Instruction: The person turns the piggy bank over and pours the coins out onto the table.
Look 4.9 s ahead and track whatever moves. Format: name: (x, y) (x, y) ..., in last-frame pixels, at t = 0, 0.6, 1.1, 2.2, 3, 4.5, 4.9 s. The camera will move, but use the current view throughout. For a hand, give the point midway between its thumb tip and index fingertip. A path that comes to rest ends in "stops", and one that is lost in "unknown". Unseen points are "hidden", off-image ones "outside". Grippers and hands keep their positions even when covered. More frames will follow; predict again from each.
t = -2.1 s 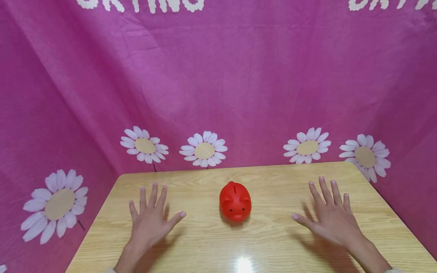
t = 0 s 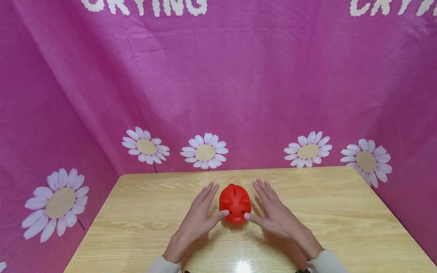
left hand: (226, 195) (231, 194) (229, 195) (230, 201) (230, 194) (224, 184) (224, 184)
right hand: (250, 194) (246, 193) (246, 198) (244, 201) (245, 196) (243, 191) (242, 192)

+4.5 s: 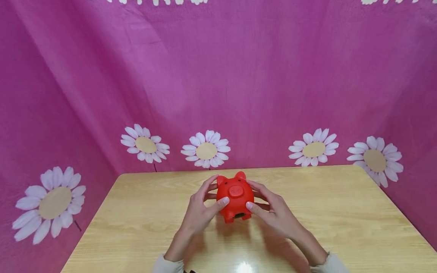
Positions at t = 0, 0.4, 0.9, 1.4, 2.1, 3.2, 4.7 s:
black round stopper: (239, 215) (239, 216) (239, 216) (242, 213) (246, 213) (243, 207) (247, 196)
left hand: (226, 184) (226, 184) (226, 184) (229, 187) (237, 193) (232, 191) (229, 187)

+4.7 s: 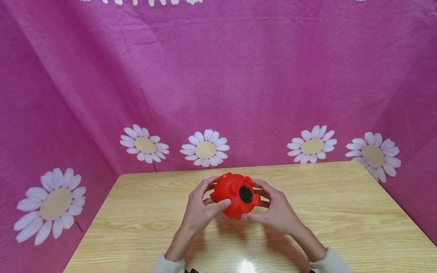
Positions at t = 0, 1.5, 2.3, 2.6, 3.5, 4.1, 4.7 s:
left hand: (228, 185) (237, 192) (234, 190) (235, 191) (238, 194) stops

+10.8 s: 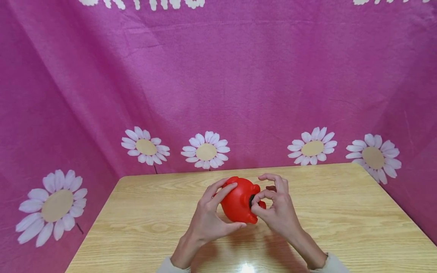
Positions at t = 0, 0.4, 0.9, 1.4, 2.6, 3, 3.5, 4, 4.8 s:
red piggy bank: (240, 200) (233, 196) (231, 194) (230, 193) (229, 193) (229, 193) (229, 192) (233, 195) (234, 195)
black round stopper: (253, 202) (253, 198) (261, 194) (279, 199) (297, 210) (296, 217) (296, 217) (296, 217) hidden
left hand: (244, 201) (238, 196) (234, 193) (232, 192) (231, 192) (231, 192) (231, 192) (235, 194) (235, 195)
right hand: (256, 202) (258, 198) (264, 195) (280, 198) (296, 205) (295, 206) (293, 205) (279, 208) (267, 191)

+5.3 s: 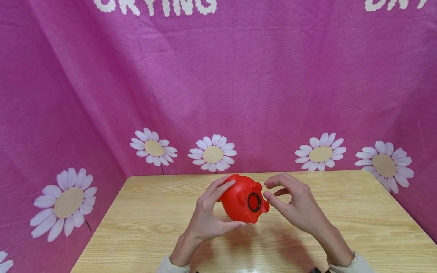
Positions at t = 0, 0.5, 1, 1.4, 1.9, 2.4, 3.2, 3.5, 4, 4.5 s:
red piggy bank: (242, 199) (245, 202) (246, 205) (246, 207) (245, 199) (247, 193) (245, 191) (242, 193) stops
left hand: (242, 199) (244, 203) (242, 205) (243, 205) (236, 196) (235, 194) (233, 185) stops
right hand: (266, 188) (259, 187) (255, 188) (256, 190) (257, 186) (259, 182) (256, 184) (254, 188) stops

